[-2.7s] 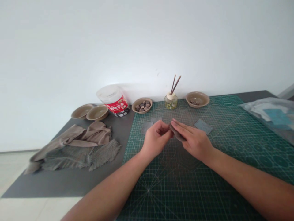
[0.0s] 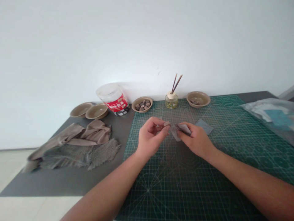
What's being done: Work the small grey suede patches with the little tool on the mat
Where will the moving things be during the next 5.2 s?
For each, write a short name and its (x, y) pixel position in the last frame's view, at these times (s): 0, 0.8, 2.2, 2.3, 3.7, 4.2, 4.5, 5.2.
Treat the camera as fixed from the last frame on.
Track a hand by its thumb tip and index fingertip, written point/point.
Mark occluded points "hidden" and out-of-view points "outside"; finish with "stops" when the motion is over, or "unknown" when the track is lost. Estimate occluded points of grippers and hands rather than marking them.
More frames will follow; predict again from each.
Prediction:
grey sanding pad: (180, 130) (174, 148) (172, 150) stops
small brown stone-like piece: (167, 125) (175, 132) (172, 142) (171, 146) (174, 141) (173, 140) (173, 139) (173, 144)
left hand: (170, 128)/(165, 128) (176, 136)/(176, 133) (172, 152)/(171, 140) stops
right hand: (178, 133)/(175, 131) (179, 139)/(177, 135) (175, 147)/(174, 148) (175, 149)/(174, 150) (176, 146)/(175, 147) (174, 145)/(174, 146) (173, 146)/(174, 147) (173, 147)/(176, 149)

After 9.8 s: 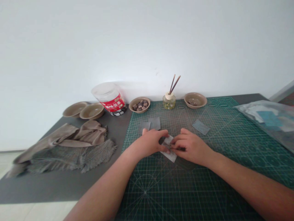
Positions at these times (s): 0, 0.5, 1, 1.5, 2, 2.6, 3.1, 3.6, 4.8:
grey sanding pad: (169, 151) (170, 151) (170, 149) (170, 149) (170, 149) (170, 150) (173, 148) (173, 148) (174, 134)
small brown stone-like piece: (170, 147) (168, 140) (172, 141) (174, 148) (172, 138) (171, 138) (173, 131) (174, 133) (163, 123)
left hand: (169, 153)/(168, 139) (169, 152)/(166, 139) (169, 153)/(167, 139) (169, 153)/(168, 139) (169, 153)/(167, 140) (169, 151)/(167, 139) (174, 137)/(172, 133) (171, 137)/(174, 133) (165, 126)/(165, 120)
right hand: (171, 147)/(175, 150) (170, 143)/(172, 144) (174, 146)/(176, 148) (176, 152)/(178, 154) (172, 143)/(174, 145) (172, 140)/(173, 142) (177, 134)/(176, 131) (177, 138)/(176, 133) (176, 136)/(178, 134)

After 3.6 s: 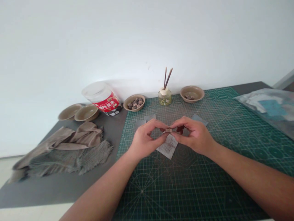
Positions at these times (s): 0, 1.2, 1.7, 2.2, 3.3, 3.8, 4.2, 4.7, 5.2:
grey sanding pad: (168, 146) (168, 132) (173, 130) (175, 130) (178, 130) (178, 132) (178, 132) (179, 126) (175, 132)
small brown stone-like piece: (169, 130) (158, 121) (158, 121) (159, 120) (167, 131) (168, 133) (167, 132) (167, 128) (164, 128)
left hand: (166, 135)/(168, 130) (160, 124)/(159, 117) (161, 123)/(157, 118) (162, 123)/(158, 118) (172, 137)/(168, 132) (173, 139)/(169, 134) (171, 138)/(169, 134) (168, 136)/(167, 130) (165, 133)/(162, 134)

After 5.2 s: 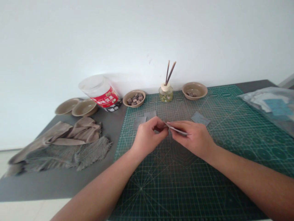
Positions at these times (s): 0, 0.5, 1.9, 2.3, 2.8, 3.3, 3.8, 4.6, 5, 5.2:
grey sanding pad: (177, 130) (178, 127) (182, 122) (180, 125) (184, 120) (177, 131) (182, 124) (179, 125) (181, 123) (180, 126)
small brown stone-like piece: (165, 125) (167, 125) (168, 125) (169, 125) (165, 119) (165, 124) stops
left hand: (166, 130)/(163, 131) (166, 130)/(164, 132) (169, 129)/(166, 128) (169, 130)/(166, 129) (166, 124)/(165, 119) (168, 128)/(163, 129) stops
right hand: (173, 132)/(167, 125) (174, 130)/(169, 124) (175, 127)/(176, 132) (173, 130)/(173, 134) (178, 124)/(177, 126) (174, 132)/(168, 126) (176, 129)/(170, 124) (174, 128)/(174, 133) stops

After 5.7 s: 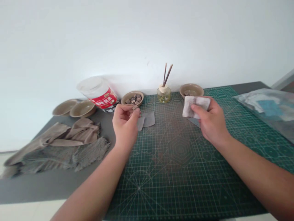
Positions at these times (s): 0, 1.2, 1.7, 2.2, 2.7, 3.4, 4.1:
grey sanding pad: (195, 106) (177, 118) (172, 122) (167, 126) (167, 126) hidden hidden
small brown stone-like piece: (136, 108) (135, 107) (136, 106) (141, 110) (152, 113) (160, 125) (162, 122)
thin grey sandpaper patch: (149, 119) (149, 119) (147, 120) (152, 110) (159, 114) (169, 123) (174, 121)
left hand: (140, 111)/(134, 110) (139, 109)/(136, 106) (139, 108)/(137, 103) (141, 113)/(144, 109) (155, 118)/(154, 114) (165, 127)/(161, 123) (165, 127)/(164, 123)
right hand: (193, 105)/(196, 100) (175, 117)/(171, 116) (152, 128)/(150, 113) (153, 115)/(153, 110) (163, 114)/(164, 116) (172, 126)/(174, 127) (170, 128)/(169, 122)

